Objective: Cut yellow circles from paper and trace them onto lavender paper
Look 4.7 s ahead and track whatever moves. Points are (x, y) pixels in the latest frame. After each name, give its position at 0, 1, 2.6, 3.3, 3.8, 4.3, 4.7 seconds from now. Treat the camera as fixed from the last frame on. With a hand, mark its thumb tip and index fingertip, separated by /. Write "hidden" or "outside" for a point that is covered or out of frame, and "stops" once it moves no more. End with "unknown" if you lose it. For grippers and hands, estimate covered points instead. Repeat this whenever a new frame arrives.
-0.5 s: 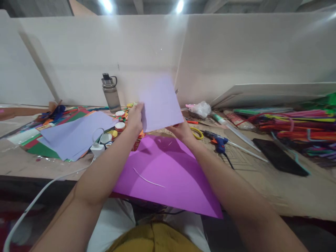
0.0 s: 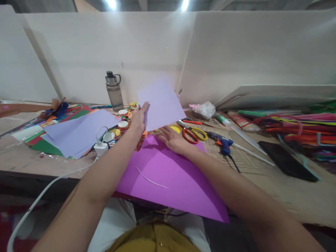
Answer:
small lavender paper sheet: (160, 105) (154, 108) (172, 147) (169, 143) (170, 151) stops
yellow paper circle: (175, 130) (175, 130) hidden (179, 120) (166, 131) (160, 153) (160, 154)
left hand: (148, 101)/(147, 102) (146, 106)/(144, 105) (165, 136)/(164, 133) (163, 135)/(157, 134) (158, 121)/(158, 126) (161, 124)/(160, 129) (162, 127)/(163, 130)
right hand: (158, 137)/(155, 130) (162, 173)/(148, 167) unknown

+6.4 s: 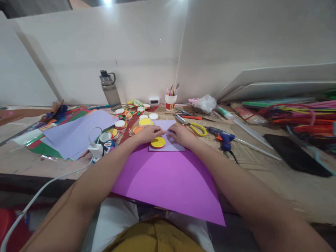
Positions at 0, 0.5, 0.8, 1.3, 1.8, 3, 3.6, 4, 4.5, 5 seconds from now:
right hand: (169, 133)/(167, 133) (170, 134)/(167, 133) (169, 134)/(166, 133) (167, 112)/(166, 112) (173, 86)/(170, 88) (171, 87)/(170, 91) (165, 88)/(165, 89) (169, 81)/(167, 86) (173, 86)/(172, 87) unknown

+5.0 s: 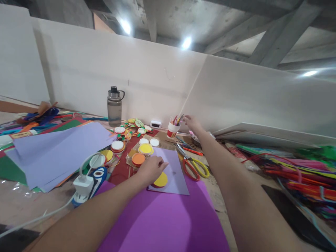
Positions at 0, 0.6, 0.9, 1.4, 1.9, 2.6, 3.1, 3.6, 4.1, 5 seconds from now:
light blue pen: hidden hidden hidden (181, 139) (181, 142) (179, 149) (180, 150) (181, 150) (180, 150) (179, 158)
left hand: (167, 162)/(163, 168) (167, 162)/(163, 168) (167, 162)/(163, 167) (167, 162)/(163, 167) (166, 154)/(165, 159) (179, 164)/(177, 168) (178, 165)/(176, 169) (179, 165)/(177, 170) (179, 162)/(177, 168) (160, 187)/(161, 171)

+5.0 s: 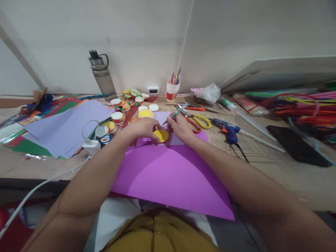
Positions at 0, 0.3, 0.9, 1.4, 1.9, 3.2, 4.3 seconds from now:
right hand: (167, 117)/(169, 120) (168, 117)/(169, 120) (169, 119)/(170, 121) (169, 118)/(170, 120) (166, 117)/(166, 121) (171, 124)/(172, 128) (170, 124)/(170, 127)

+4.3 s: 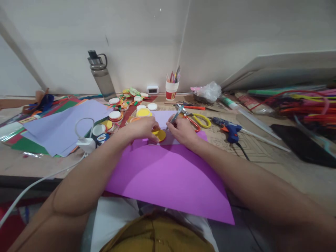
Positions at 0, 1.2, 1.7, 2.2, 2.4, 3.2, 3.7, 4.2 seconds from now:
right hand: (167, 123)/(167, 125) (168, 124)/(168, 126) (170, 126)/(170, 128) (169, 127)/(170, 130) (169, 128)/(170, 131) (171, 126)/(171, 128) (170, 130)/(170, 132) unknown

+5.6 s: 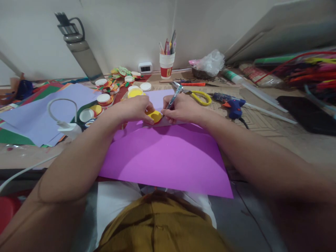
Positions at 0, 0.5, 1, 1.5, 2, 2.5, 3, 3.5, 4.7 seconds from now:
light blue pen: (172, 101) (175, 97) (178, 100) (173, 106) (175, 105) (175, 104) (177, 105) (179, 105) (171, 118)
right hand: (163, 114)/(165, 113) (161, 112)/(164, 111) (167, 114)/(168, 111) (160, 117)/(164, 119) (162, 114)/(167, 117) (163, 114)/(168, 116) (163, 115)/(168, 117) (161, 110)/(164, 109) (156, 125)/(158, 125)

